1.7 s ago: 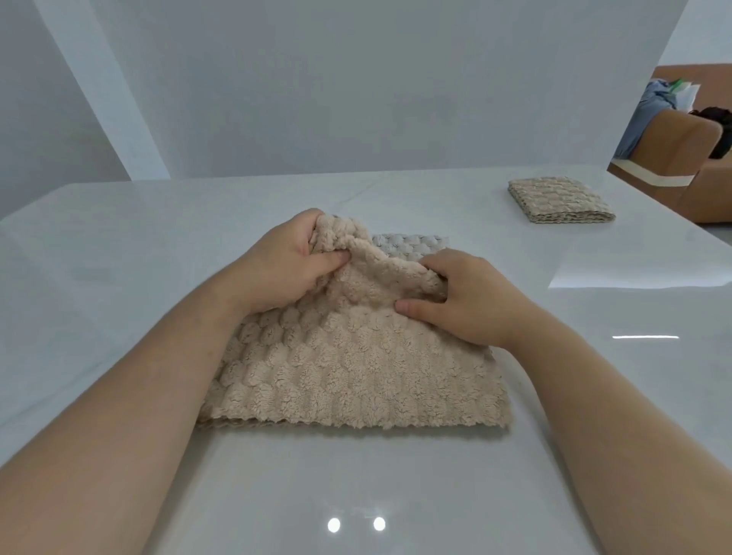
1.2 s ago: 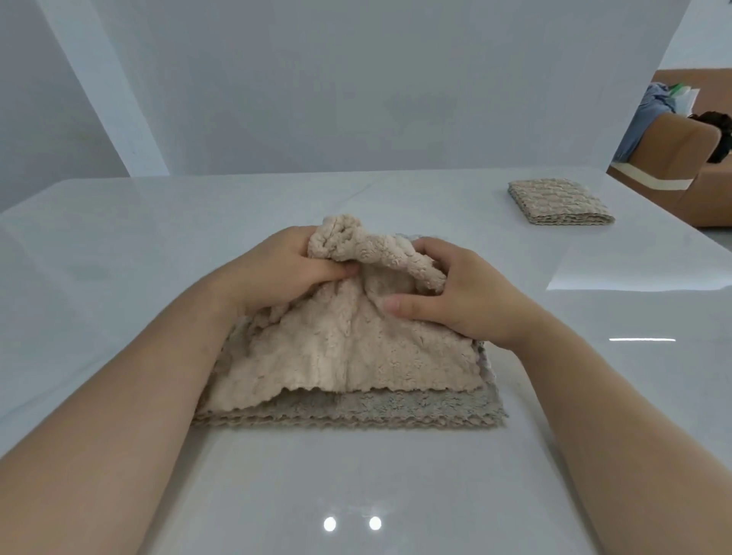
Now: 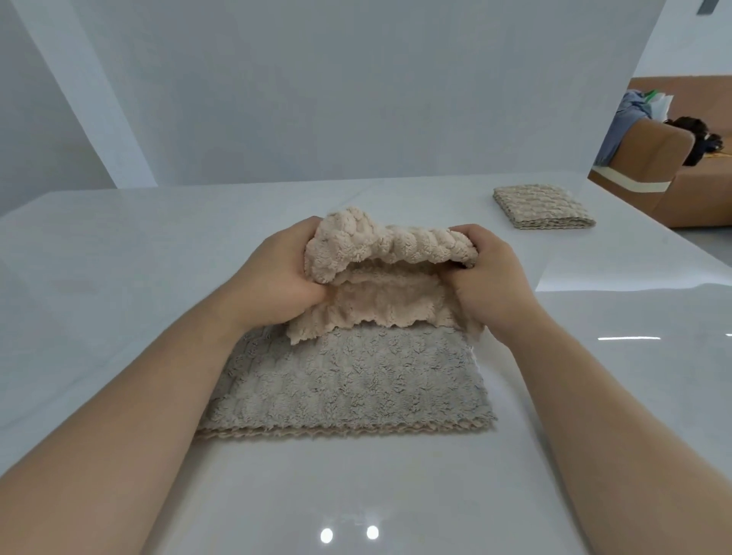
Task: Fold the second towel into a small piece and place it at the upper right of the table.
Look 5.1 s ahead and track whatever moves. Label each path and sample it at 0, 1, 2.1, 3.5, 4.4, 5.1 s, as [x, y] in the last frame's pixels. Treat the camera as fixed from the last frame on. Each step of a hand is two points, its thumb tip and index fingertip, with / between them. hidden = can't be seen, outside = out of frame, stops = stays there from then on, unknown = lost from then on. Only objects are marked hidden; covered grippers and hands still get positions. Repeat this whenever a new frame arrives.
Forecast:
left hand: [333, 286]/[344, 232] [312, 243]/[291, 222] [292, 260]/[313, 237] [314, 239]/[305, 238] [298, 234]/[304, 214] [310, 248]/[304, 246]
right hand: [439, 264]/[438, 239] [450, 234]/[454, 233] [436, 252]/[435, 252] [461, 254]/[468, 246] [480, 246]/[473, 235] [475, 255]/[471, 272]

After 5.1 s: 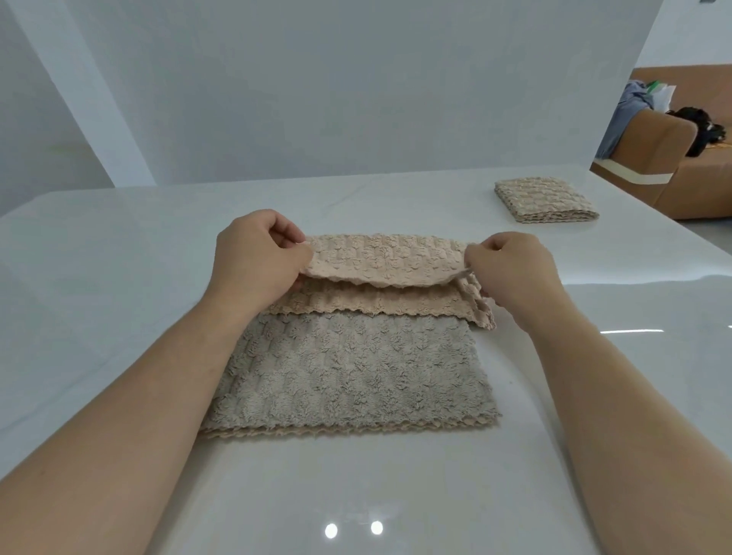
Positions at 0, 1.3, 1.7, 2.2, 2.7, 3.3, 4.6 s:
beige textured towel: [383, 270] [384, 275] [392, 275] [387, 269] [389, 259] [381, 239] [379, 274]
left hand: [309, 244]/[304, 243] [288, 278]/[308, 276] [374, 298]/[367, 285] [386, 320]/[381, 297] [377, 283]/[367, 269] [299, 232]/[294, 225] [302, 242]/[277, 251]
right hand: [477, 250]/[473, 267] [480, 291]/[476, 292] [470, 281]/[467, 276] [399, 321]/[411, 303] [425, 284]/[419, 270] [479, 230]/[480, 230] [461, 252]/[484, 253]

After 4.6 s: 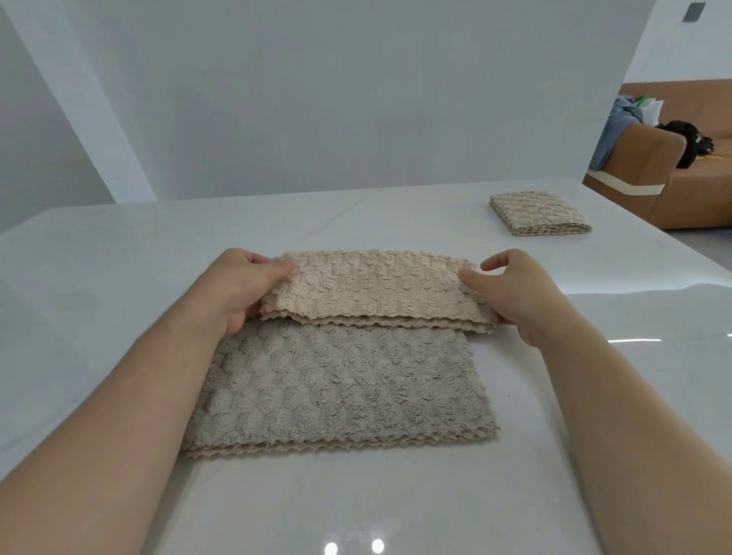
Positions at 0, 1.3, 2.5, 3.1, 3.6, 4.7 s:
beige textured towel: [377, 288] [379, 289] [385, 256] [387, 305] [405, 302] [340, 312]
left hand: [301, 257]/[277, 266] [297, 271]/[312, 249] [298, 256]/[299, 204] [305, 314]/[310, 271] [411, 305]/[390, 266] [319, 246]/[330, 222]
right hand: [458, 266]/[481, 266] [460, 269]/[452, 264] [478, 245]/[475, 208] [469, 285]/[454, 263] [470, 286]/[454, 260] [355, 241]/[326, 201]

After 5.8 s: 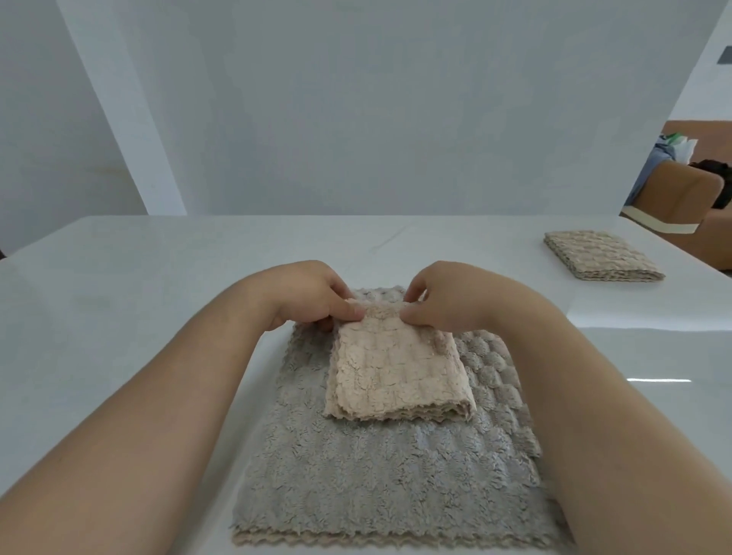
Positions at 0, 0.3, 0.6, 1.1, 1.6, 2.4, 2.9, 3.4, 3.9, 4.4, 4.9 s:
beige textured towel: [397, 364] [382, 341] [362, 281] [351, 272] [383, 271] [309, 256] [313, 250] [322, 244] [321, 238] [386, 258] [392, 270]
left hand: [370, 314]/[359, 322] [363, 271]/[363, 280] [342, 190]/[346, 188] [325, 180]/[314, 167] [348, 198]/[353, 219] [285, 215]/[292, 227] [279, 211]/[289, 223] [278, 208]/[292, 221] [274, 161]/[282, 187] [351, 178]/[347, 201] [347, 201]/[349, 233]
right hand: [402, 309]/[411, 310] [403, 290]/[423, 300] [420, 256]/[418, 270] [402, 230]/[416, 265] [427, 211]/[434, 223] [333, 264]/[355, 269] [348, 285]/[359, 266] [387, 272]/[377, 250] [389, 310]/[384, 276] [425, 202]/[395, 246] [445, 201]/[434, 225]

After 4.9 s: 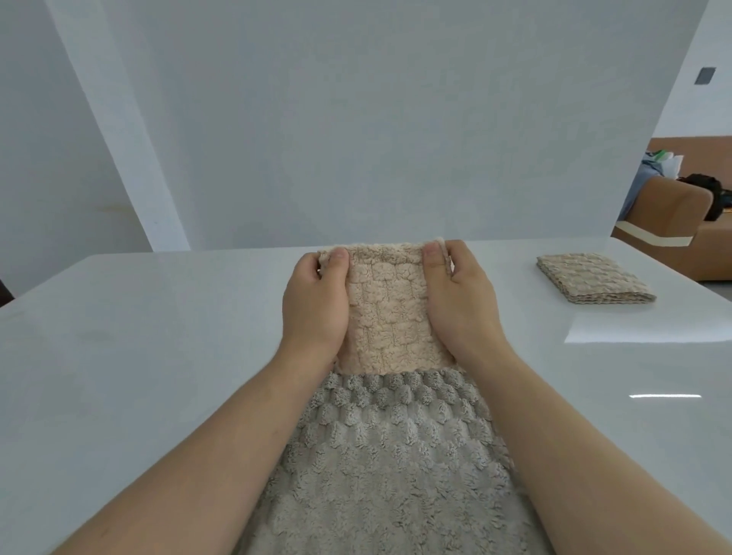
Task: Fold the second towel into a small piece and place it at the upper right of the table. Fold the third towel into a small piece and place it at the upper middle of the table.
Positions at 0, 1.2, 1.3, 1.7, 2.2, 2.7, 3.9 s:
beige textured towel: [387, 307] [581, 326] [616, 335] [723, 390] outside outside outside
left hand: [341, 243]/[344, 272] [511, 256]/[500, 293] [543, 263]/[526, 294] [634, 331]/[612, 352] [691, 371]/[661, 382] outside outside/[724, 358]
right hand: [433, 240]/[425, 262] [610, 262]/[592, 292] [638, 270]/[623, 300] [722, 328]/[727, 353] outside outside outside

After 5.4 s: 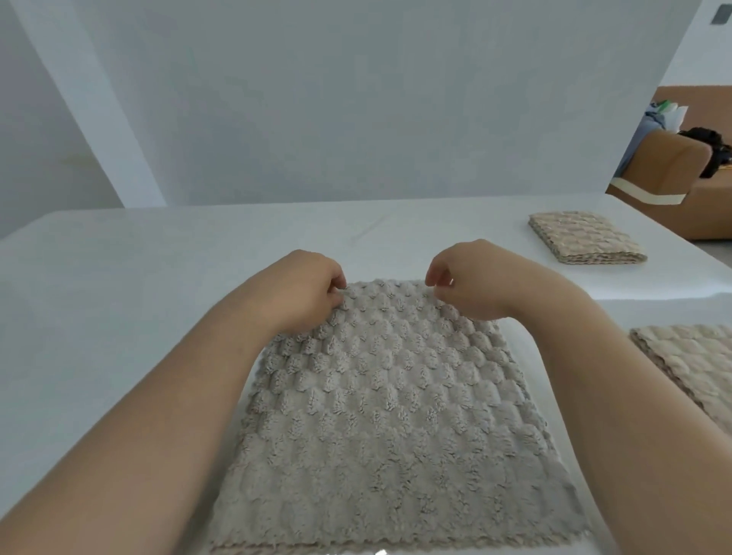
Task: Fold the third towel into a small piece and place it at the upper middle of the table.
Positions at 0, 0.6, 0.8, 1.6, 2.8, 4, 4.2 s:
gray textured towel: [392, 395] [393, 394] [396, 391] [402, 404] [405, 328] [391, 314] [394, 302]
left hand: [337, 288]/[343, 280] [327, 290]/[331, 273] [337, 283]/[338, 267] [387, 321]/[362, 320] [401, 288]/[391, 279] [376, 278]/[338, 283] [340, 267]/[338, 259]
right hand: [445, 280]/[428, 280] [451, 288]/[449, 286] [445, 277]/[439, 274] [444, 310]/[419, 304] [429, 342]/[440, 324] [429, 290]/[467, 283] [450, 268]/[462, 245]

